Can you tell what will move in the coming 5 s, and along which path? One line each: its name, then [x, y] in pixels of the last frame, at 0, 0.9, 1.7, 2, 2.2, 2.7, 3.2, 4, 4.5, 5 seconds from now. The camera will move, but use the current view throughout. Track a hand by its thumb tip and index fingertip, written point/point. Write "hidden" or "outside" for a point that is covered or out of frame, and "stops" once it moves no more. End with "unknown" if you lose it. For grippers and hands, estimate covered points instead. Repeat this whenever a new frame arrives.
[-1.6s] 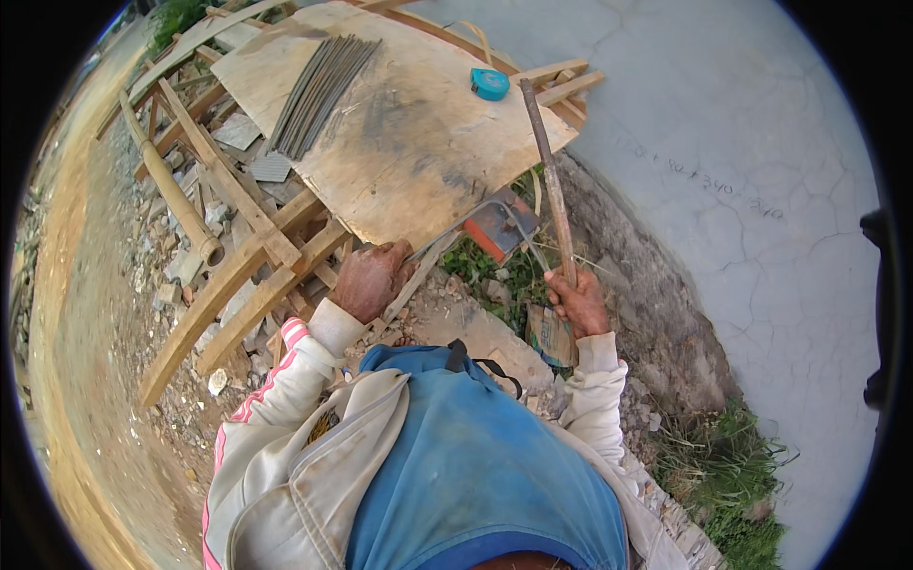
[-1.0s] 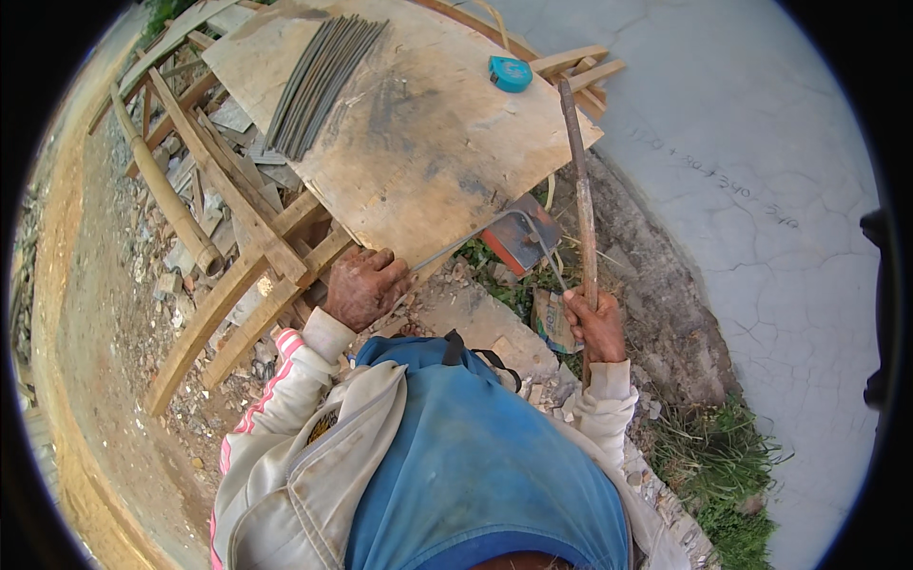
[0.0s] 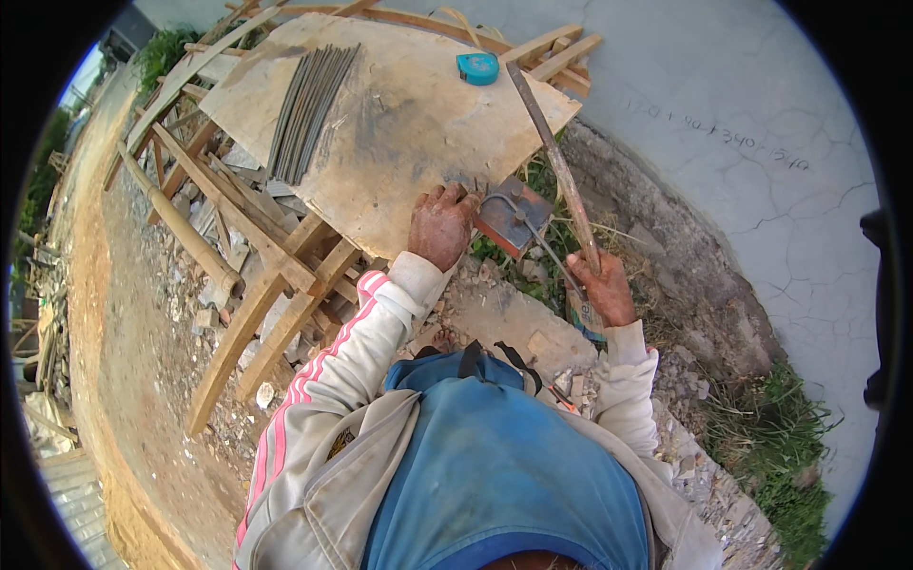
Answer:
long rusty rebar bending tool: [565, 181] [630, 279] [633, 232] [633, 237] [633, 238] [638, 264] [612, 305] [617, 304] [584, 327] [596, 324]
bent steel rod (stirrup): [505, 199] [512, 201] [506, 196] [509, 198] [508, 197] [512, 196] [515, 195] [522, 200] [530, 202] [532, 203]
left hand: [471, 215]/[475, 203] [470, 211]/[479, 195] [471, 212]/[479, 198] [470, 211]/[480, 197] [472, 208]/[481, 197] [473, 206]/[483, 193] [482, 203]/[490, 194] [481, 204]/[490, 193] [488, 205]/[496, 193] [491, 205]/[497, 196]
right hand: [570, 257]/[575, 265] [659, 312]/[674, 313] [662, 233]/[678, 238] [662, 236]/[680, 247] [660, 244]/[675, 250] [674, 288]/[681, 288] [629, 360]/[649, 365] [653, 379]/[667, 395] [587, 425]/[604, 444] [612, 424]/[629, 446]

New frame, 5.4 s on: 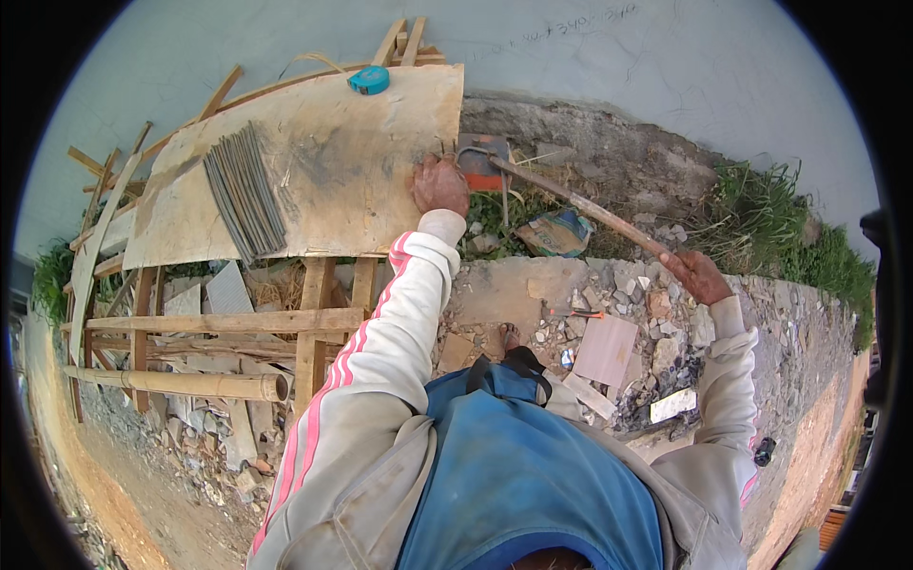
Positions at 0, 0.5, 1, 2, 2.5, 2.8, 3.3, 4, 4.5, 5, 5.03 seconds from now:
long rusty rebar bending tool: [585, 205] [570, 223] [568, 227] [579, 201] [609, 166] [597, 162] [607, 156] [592, 151] [570, 162] [554, 147] [553, 145]
bent steel rod (stirrup): [485, 152] [487, 150] [487, 150] [476, 152] [481, 118] [457, 146] [443, 151] [443, 158] stops
left hand: [454, 170]/[452, 162] [459, 172]/[452, 160] [462, 172]/[453, 157] [486, 189]/[473, 187] [484, 152]/[474, 139] [461, 174]/[454, 175] [423, 181]/[407, 173] [427, 175]/[420, 168] [430, 176]/[424, 170] stops
right hand: [661, 257]/[684, 280] [631, 295]/[644, 313] [619, 298]/[630, 326] [605, 288]/[614, 304] [598, 245]/[606, 261] [596, 242]/[602, 257] [608, 232]/[615, 249] [620, 212]/[616, 211] [616, 183]/[623, 185] [596, 135]/[602, 131] [594, 132]/[600, 128]

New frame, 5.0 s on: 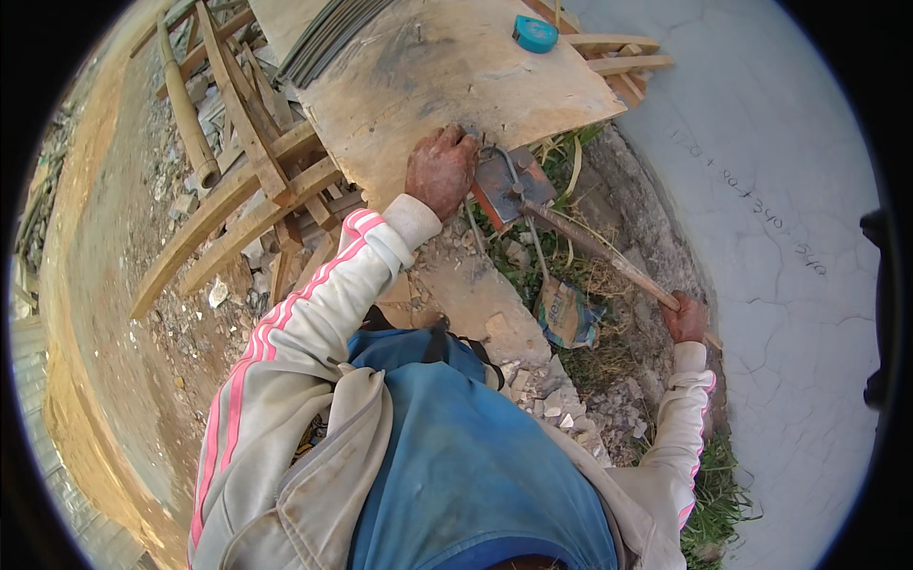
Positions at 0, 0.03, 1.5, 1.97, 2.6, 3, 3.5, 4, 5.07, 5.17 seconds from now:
long rusty rebar bending tool: [619, 262] [621, 260] [574, 306] [576, 306] [566, 316] [567, 319] [559, 337] [540, 331] [494, 326] [494, 317]
bent steel rod (stirrup): [501, 155] [501, 156] [510, 156] [515, 159] [521, 162] [521, 161] [524, 164] [531, 170] [529, 177] [529, 177]
left hand: [472, 155]/[473, 146] [472, 155]/[474, 146] [481, 150]/[478, 143] [478, 152]/[477, 145] [486, 154]/[485, 149] [485, 157]/[488, 151] [489, 155]/[489, 153] [494, 160]/[496, 155] stops
right hand: [659, 299]/[668, 303] [661, 295]/[670, 299] [583, 385]/[594, 394] [587, 387]/[603, 391] [560, 407]/[579, 415] [560, 410]/[578, 422] [544, 417]/[565, 431] [510, 419]/[530, 437] [447, 410]/[461, 437] [444, 406]/[457, 432]

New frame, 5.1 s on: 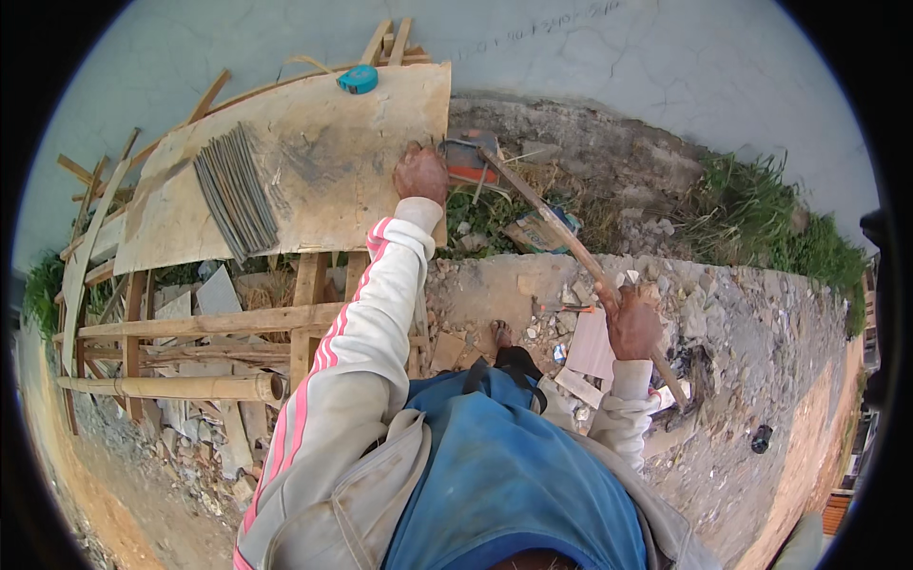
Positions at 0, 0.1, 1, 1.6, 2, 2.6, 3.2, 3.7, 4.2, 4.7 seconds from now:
long rusty rebar bending tool: [553, 222] [548, 218] [485, 139] [501, 93] [475, 95] [469, 98] [515, 103] [555, 166] [564, 160] [549, 136]
bent steel rod (stirrup): [461, 144] [461, 144] [452, 150] [446, 131] [456, 153] stops
left hand: [436, 157]/[430, 158] [436, 154]/[429, 155] [431, 166]/[426, 164] [420, 160]/[419, 165] [433, 182]/[420, 186] [431, 168]/[423, 162] stops
right hand: [600, 286]/[621, 298] [595, 286]/[616, 298] [493, 212]/[505, 231] [489, 160]/[488, 172] [491, 150]/[499, 160] [485, 152]/[492, 158] [546, 146]/[542, 157] [591, 192]/[596, 198] [598, 168]/[606, 165] [583, 134]/[586, 129]

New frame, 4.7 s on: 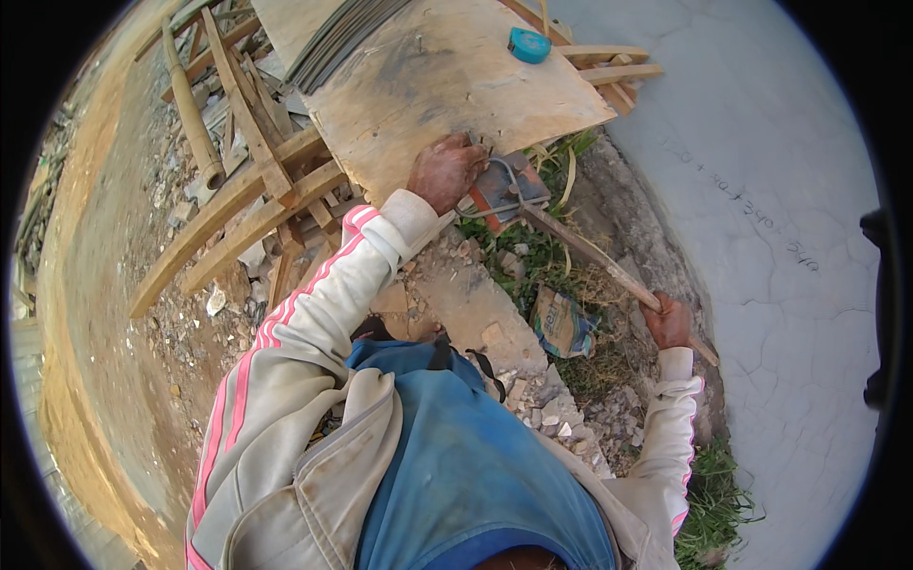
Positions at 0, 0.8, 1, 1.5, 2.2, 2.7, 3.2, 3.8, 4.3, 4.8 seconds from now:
long rusty rebar bending tool: [615, 269] [621, 255] [622, 254] [618, 260] [585, 303] [565, 323] [537, 327] [545, 328] [547, 322] [517, 318]
bent steel rod (stirrup): [505, 185] [505, 187] [504, 185] [505, 185] [504, 183] [515, 189] [523, 192] stops
left hand: [482, 167]/[480, 160] [480, 167]/[479, 160] [480, 167]/[479, 160] [481, 168]/[479, 161] [484, 164]/[485, 158] [494, 164]/[498, 154] [505, 167]/[509, 157] [505, 170]/[509, 158] [510, 165]/[510, 157] [513, 168]/[517, 160]
right hand: [640, 305]/[649, 305] [653, 277]/[666, 281] [656, 274]/[670, 277] [648, 280]/[661, 284] [601, 350]/[610, 351] [565, 369]/[577, 380] [516, 383]/[524, 407] [524, 383]/[534, 403] [525, 447]/[515, 477] [466, 436]/[462, 458]

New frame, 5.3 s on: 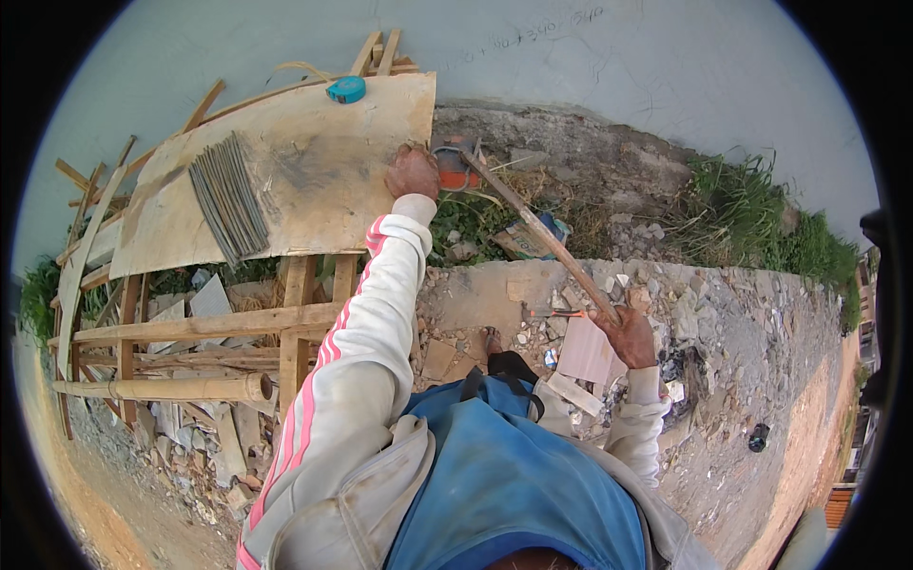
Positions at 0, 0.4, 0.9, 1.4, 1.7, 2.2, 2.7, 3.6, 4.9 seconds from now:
long rusty rebar bending tool: [532, 221] [559, 174] [573, 121] [574, 124] [582, 125] [592, 180] [611, 166] [529, 149] [517, 134]
bent steel rod (stirrup): [452, 158] [450, 162] [452, 119] [442, 164] [431, 170] [431, 168] [438, 166] [435, 169] [431, 170]
left hand: [431, 156]/[422, 154] [435, 156]/[432, 162] [439, 125]/[430, 120] [428, 196]/[424, 184] [416, 183]/[403, 177] [405, 178]/[400, 176] [410, 178]/[406, 170] stops
right hand: [590, 313]/[610, 331] [595, 281]/[601, 296] [597, 217]/[603, 234] [602, 209]/[606, 227] [607, 208]/[607, 225] [581, 199]/[588, 214] [615, 172]/[601, 177] [550, 149]/[562, 154] [525, 134]/[532, 130]

